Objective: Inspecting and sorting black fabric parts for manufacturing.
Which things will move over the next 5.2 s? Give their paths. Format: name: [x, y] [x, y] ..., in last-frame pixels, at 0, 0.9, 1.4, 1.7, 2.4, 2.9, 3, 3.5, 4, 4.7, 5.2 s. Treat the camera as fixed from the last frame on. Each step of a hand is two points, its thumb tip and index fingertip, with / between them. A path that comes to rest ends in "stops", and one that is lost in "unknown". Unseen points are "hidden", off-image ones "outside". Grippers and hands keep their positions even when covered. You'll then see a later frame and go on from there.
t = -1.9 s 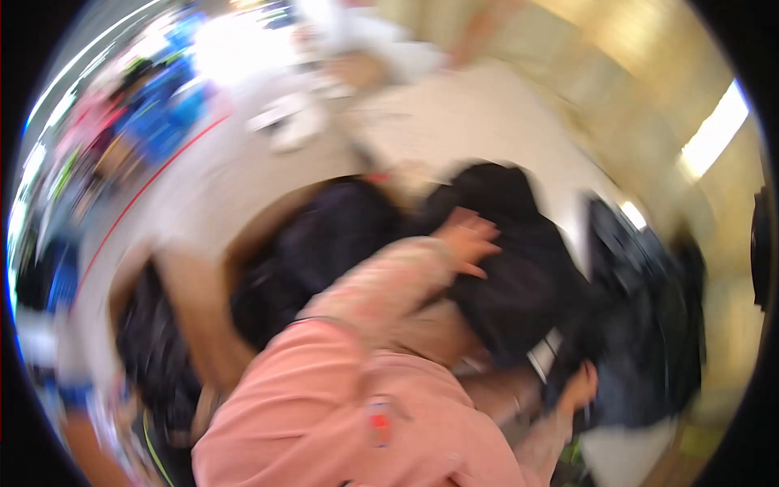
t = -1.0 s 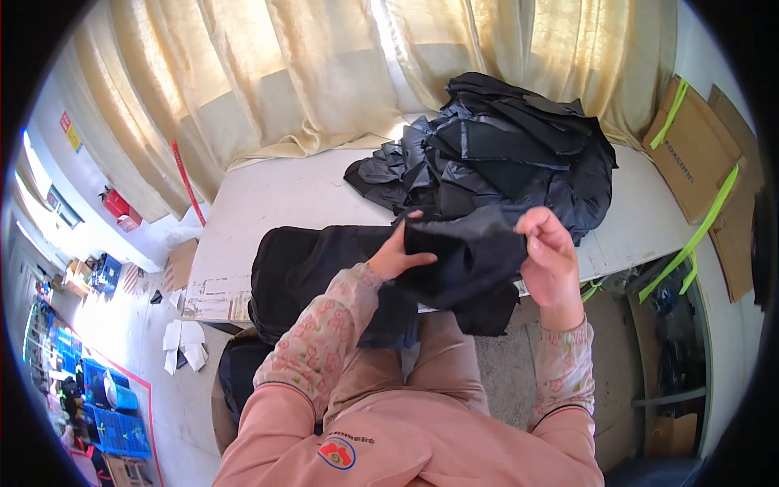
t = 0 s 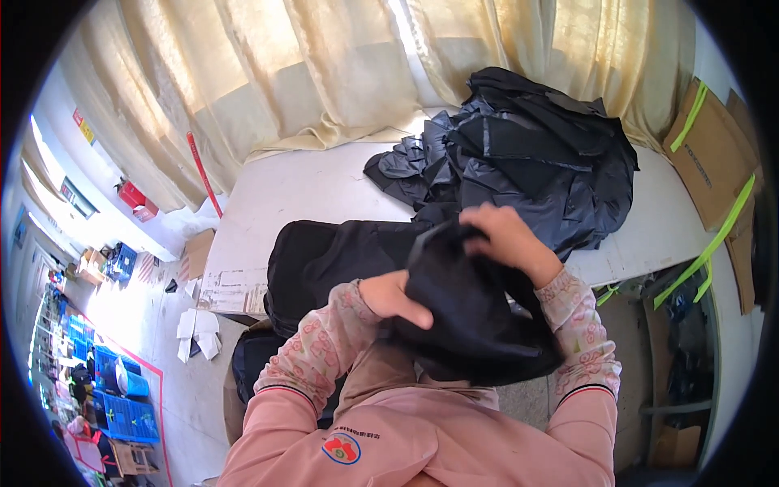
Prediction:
black fabric panel with mesh: [475, 310] [300, 303] [285, 316] [290, 317] [325, 204] [343, 233] [339, 234] [354, 292] [355, 241] [348, 282] [348, 282]
left hand: [427, 327]/[458, 294] [205, 228]/[213, 231] [222, 277]/[230, 279] [213, 272]/[227, 285] [311, 303]/[345, 288] [364, 288]/[391, 285] [373, 287]/[395, 282] [228, 298]/[266, 274] [239, 247]/[248, 237] [402, 320]/[402, 287] [413, 335]/[416, 301]

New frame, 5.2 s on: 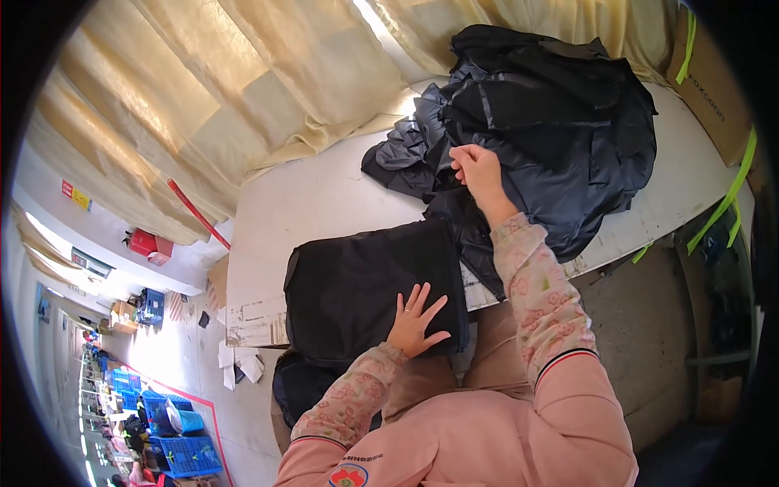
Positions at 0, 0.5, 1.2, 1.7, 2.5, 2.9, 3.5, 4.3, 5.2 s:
black fabric panel with mesh: hidden hidden hidden hidden hidden [527, 249] [527, 249] [526, 223] [413, 245]
black fabric panel with glossy band: [545, 103] [545, 103] [545, 103] [545, 103] [552, 131] [569, 134] stops
left hand: [452, 336]/[449, 300] [451, 337]/[448, 300] [450, 334]/[446, 298] [448, 335]/[444, 298] [451, 278]/[440, 233] [467, 334]/[472, 298] unknown
right hand: [456, 157]/[453, 166] [449, 187]/[450, 189] [453, 165]/[456, 177] [435, 221]/[436, 209] [602, 95]/[607, 80] [537, 234]/[553, 187] [548, 215]/[555, 186] [542, 221]/[548, 217] [440, 281]/[443, 261]

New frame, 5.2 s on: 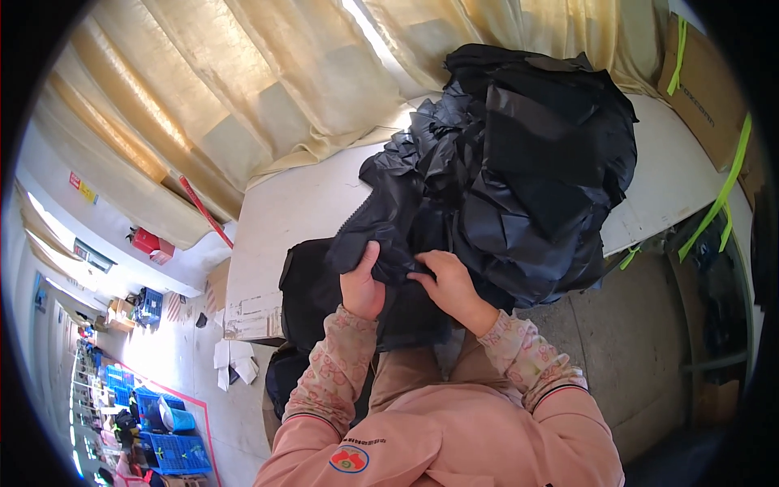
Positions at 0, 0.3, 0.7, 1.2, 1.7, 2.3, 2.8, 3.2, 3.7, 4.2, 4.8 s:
black fabric panel with mesh: [396, 237] [358, 240] [383, 270] [374, 294] [355, 294] [362, 310] [350, 302] [348, 216] [336, 237] [363, 286] [248, 310]
left hand: [372, 244]/[369, 228] [319, 240]/[326, 208] [367, 260]/[367, 237] [299, 292]/[345, 249] [289, 236]/[308, 234] [329, 260]/[346, 248] [305, 261]/[303, 261] [331, 317]/[354, 298] [380, 271]/[406, 263] [246, 287]/[272, 288] [318, 281]/[333, 270]
right hand: [420, 271]/[422, 253] [398, 237]/[392, 230] [402, 175]/[401, 172] [403, 195]/[403, 176] [377, 246]/[372, 227] [371, 253]/[369, 239] [373, 254]/[385, 230] [319, 94]/[323, 105] [330, 158]/[324, 142] [466, 178]/[469, 174] [137, 283]/[150, 214]

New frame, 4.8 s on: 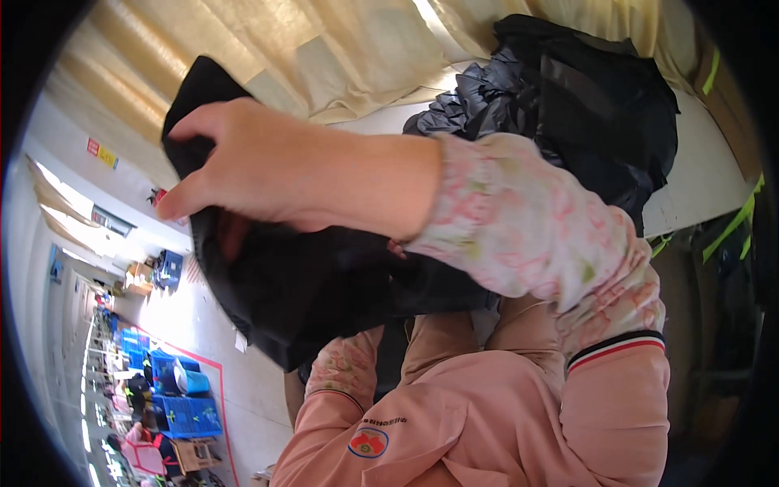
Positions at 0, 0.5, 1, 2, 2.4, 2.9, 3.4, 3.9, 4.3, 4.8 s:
black fabric panel with mesh: [286, 262] [403, 202] [408, 234] stops
black fabric panel with mesh: hidden hidden hidden hidden hidden hidden [596, 198] [596, 198] [587, 200] [623, 170]
black fabric panel with glossy band: [593, 116] [593, 116] [593, 116] [600, 59] [590, 109] [599, 92] [613, 81] [593, 92] stops
left hand: [362, 235]/[378, 224] [307, 236]/[304, 230] [473, 283]/[470, 247] unknown
right hand: [167, 215]/[187, 140] [458, 160]/[452, 123] [493, 236]/[501, 213] [642, 21]/[642, 18] [576, 156]/[586, 131] [595, 135]/[594, 120] [645, 100]/[648, 102] [587, 190]/[603, 165] [609, 156]/[615, 142] [617, 165]/[611, 149]

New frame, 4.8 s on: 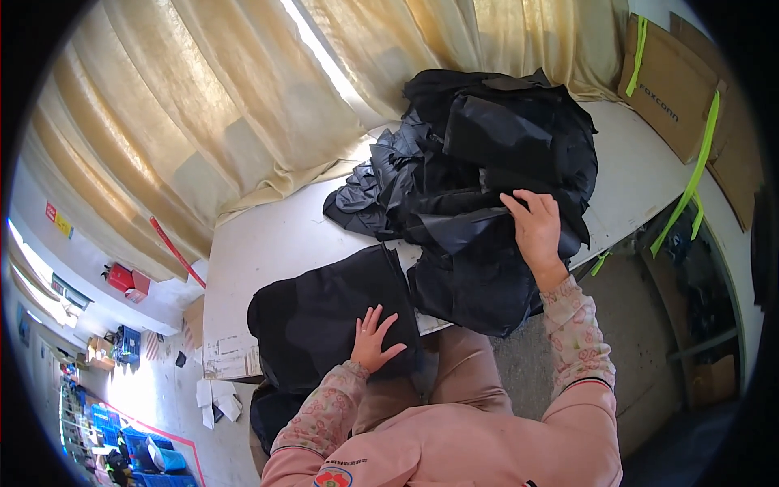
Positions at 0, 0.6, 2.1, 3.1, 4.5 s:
black fabric panel with mesh: [475, 256] [365, 306] [239, 420] [189, 387] [288, 347]
right hand: [521, 213]/[512, 199] [438, 338]/[417, 325] [384, 183]/[374, 165] [314, 283]/[306, 256] [395, 220]/[406, 215]

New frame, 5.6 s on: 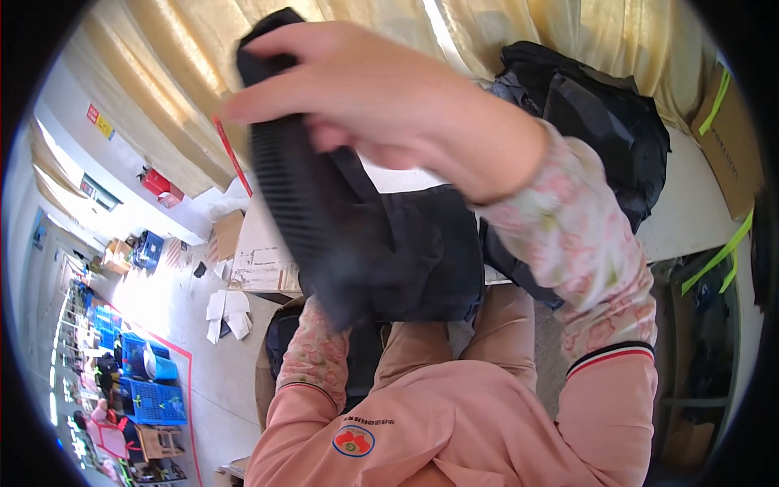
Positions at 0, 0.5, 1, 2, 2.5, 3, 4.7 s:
black fabric panel with mesh: [323, 201] [332, 187] [388, 258] [383, 264] [370, 266] [292, 358] hidden
stack of flat black fabric panels: [414, 262] [414, 262] [388, 266] [381, 269] [366, 272] [288, 364] hidden
left hand: [358, 226]/[374, 226] [333, 284]/[347, 283] [322, 264]/[307, 245] [328, 270]/[309, 268] [316, 273]/[312, 261] [242, 361]/[240, 346] [509, 273]/[518, 235]
right hand: [237, 118]/[261, 75] [260, 72]/[277, 48] [467, 259]/[481, 243] [443, 254]/[446, 247] [418, 246]/[418, 247] [320, 373]/[320, 357] [525, 258]/[537, 251]

